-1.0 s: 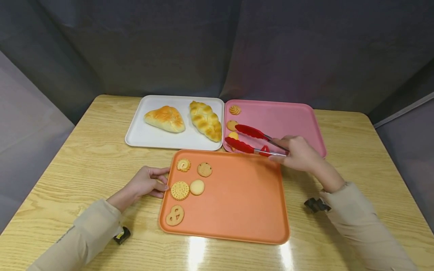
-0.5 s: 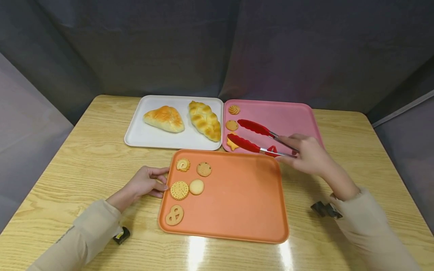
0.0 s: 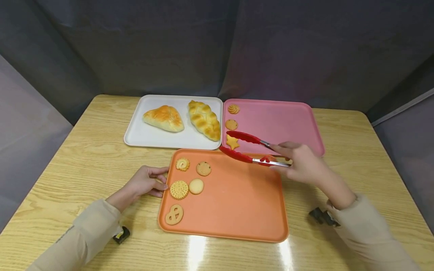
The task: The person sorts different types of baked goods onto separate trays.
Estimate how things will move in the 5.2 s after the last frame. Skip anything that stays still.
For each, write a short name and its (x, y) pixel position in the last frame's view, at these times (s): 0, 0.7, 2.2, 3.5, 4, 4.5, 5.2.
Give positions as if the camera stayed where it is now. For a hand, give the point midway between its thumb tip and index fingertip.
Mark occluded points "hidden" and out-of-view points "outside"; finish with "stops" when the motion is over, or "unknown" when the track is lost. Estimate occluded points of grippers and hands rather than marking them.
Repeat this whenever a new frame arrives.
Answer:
red-tipped metal tongs: (261, 152) (247, 166) (238, 170) (256, 159) (265, 157) (274, 151) (279, 140)
chocolate chip cookie: (203, 169) (203, 169) (204, 167) (220, 152) (229, 147) (238, 140) (248, 128)
right hand: (275, 157) (260, 169) (251, 171) (271, 165) (280, 163) (288, 158) (293, 146)

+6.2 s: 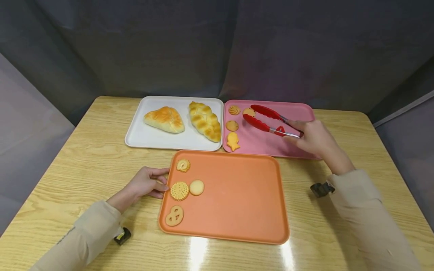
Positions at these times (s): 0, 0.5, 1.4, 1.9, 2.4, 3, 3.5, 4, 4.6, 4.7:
red-tipped metal tongs: (277, 125) (276, 120) (273, 121) (274, 120) (277, 121) (276, 128) (269, 145) (260, 165) (246, 182) (245, 184)
right hand: (289, 131) (288, 127) (283, 125) (283, 126) (288, 127) (290, 133) (285, 152) (276, 170) (264, 186) (261, 187)

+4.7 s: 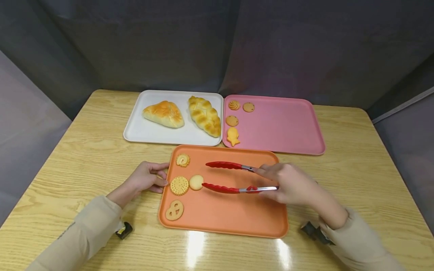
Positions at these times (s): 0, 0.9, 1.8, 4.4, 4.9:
red-tipped metal tongs: (245, 179) (234, 182) (232, 181) (271, 148) (275, 142)
plain pale round cookie: (196, 182) (196, 182) (196, 183) (233, 140) (239, 133)
right hand: (262, 182) (247, 182) (246, 182) (286, 155) (289, 150)

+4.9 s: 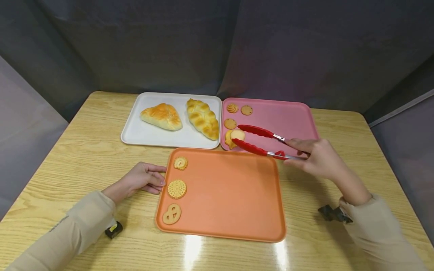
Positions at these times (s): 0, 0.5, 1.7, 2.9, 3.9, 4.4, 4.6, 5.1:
red-tipped metal tongs: (273, 145) (277, 140) (273, 133) (265, 141) (253, 161) (241, 174) (236, 181) (226, 187)
plain pale round cookie: (237, 135) (244, 128) (247, 122) stops
right hand: (287, 153) (291, 146) (284, 138) (282, 150) (269, 166) (257, 178) (251, 183) (243, 188)

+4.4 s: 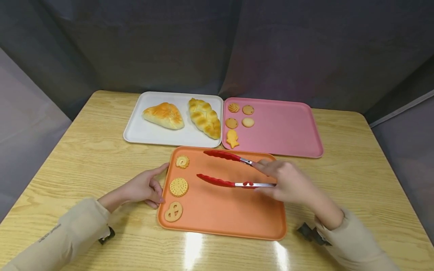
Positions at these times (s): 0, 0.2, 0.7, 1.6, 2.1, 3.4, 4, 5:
red-tipped metal tongs: (242, 172) (237, 179) (228, 185) (218, 171) (213, 164) (227, 164) (246, 158) (274, 148)
swirled ring butter cookie: (182, 162) (182, 162) (182, 162) (182, 162) (182, 162) (192, 159) (211, 150) (240, 136)
right hand: (258, 176) (253, 181) (244, 186) (233, 174) (227, 168) (241, 167) (261, 163) (288, 156)

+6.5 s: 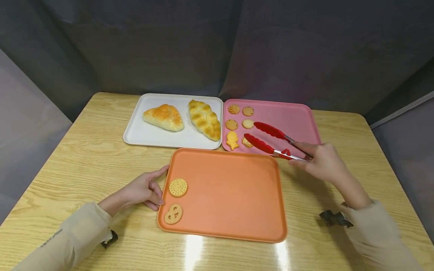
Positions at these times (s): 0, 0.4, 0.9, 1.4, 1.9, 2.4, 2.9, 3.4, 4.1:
red-tipped metal tongs: (281, 146) (280, 149) (267, 161) (249, 169) (232, 177) (221, 183) (216, 184) (211, 185) (217, 184)
right hand: (294, 153) (294, 156) (281, 167) (263, 174) (246, 180) (236, 183) (230, 184) (224, 185) (232, 185)

